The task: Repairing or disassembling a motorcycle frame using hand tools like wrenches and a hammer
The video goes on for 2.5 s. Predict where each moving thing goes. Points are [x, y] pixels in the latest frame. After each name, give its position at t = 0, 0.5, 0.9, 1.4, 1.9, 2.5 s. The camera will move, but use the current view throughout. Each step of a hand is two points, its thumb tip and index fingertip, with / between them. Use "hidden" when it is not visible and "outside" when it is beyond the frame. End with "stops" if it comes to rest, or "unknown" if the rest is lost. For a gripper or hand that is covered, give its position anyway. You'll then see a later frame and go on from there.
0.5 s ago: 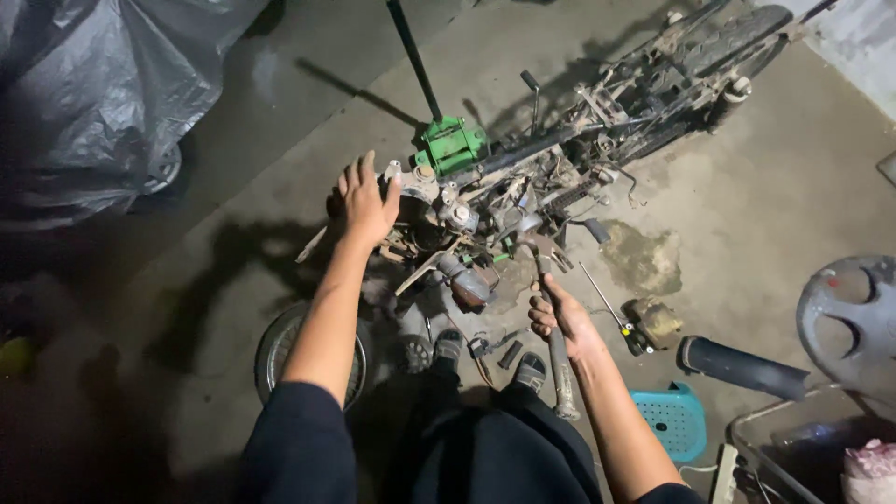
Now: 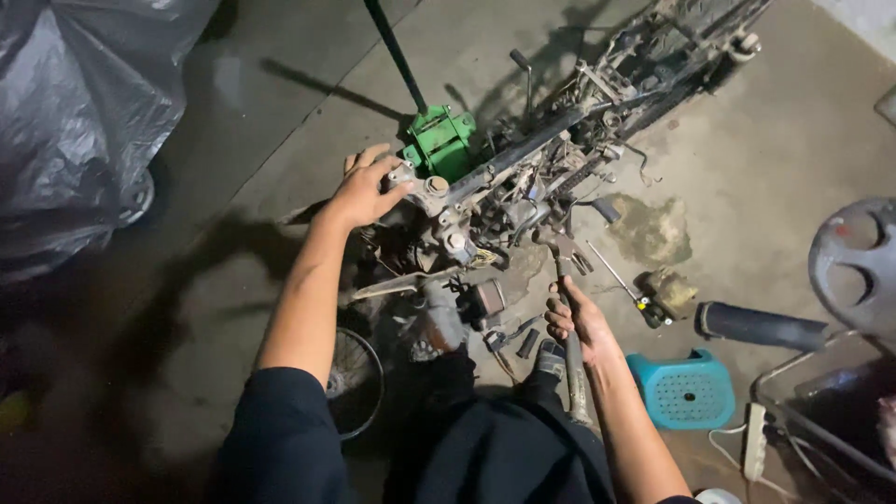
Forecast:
claw hammer: [571, 325] [535, 315] [523, 295] [490, 265] [482, 267] [478, 273]
motorcycle front fork with metal triple clamp: [428, 209] [410, 194] stops
left hand: [409, 189]/[397, 167] [429, 172]/[432, 145] [421, 181]/[431, 144] [424, 188]/[430, 146] [431, 160]/[432, 141] [427, 155]/[429, 134]
right hand: [565, 274]/[550, 287] [534, 268]/[518, 279] [521, 253]/[507, 264] [486, 243]/[475, 252] [476, 245]/[465, 257] [476, 246]/[469, 263]

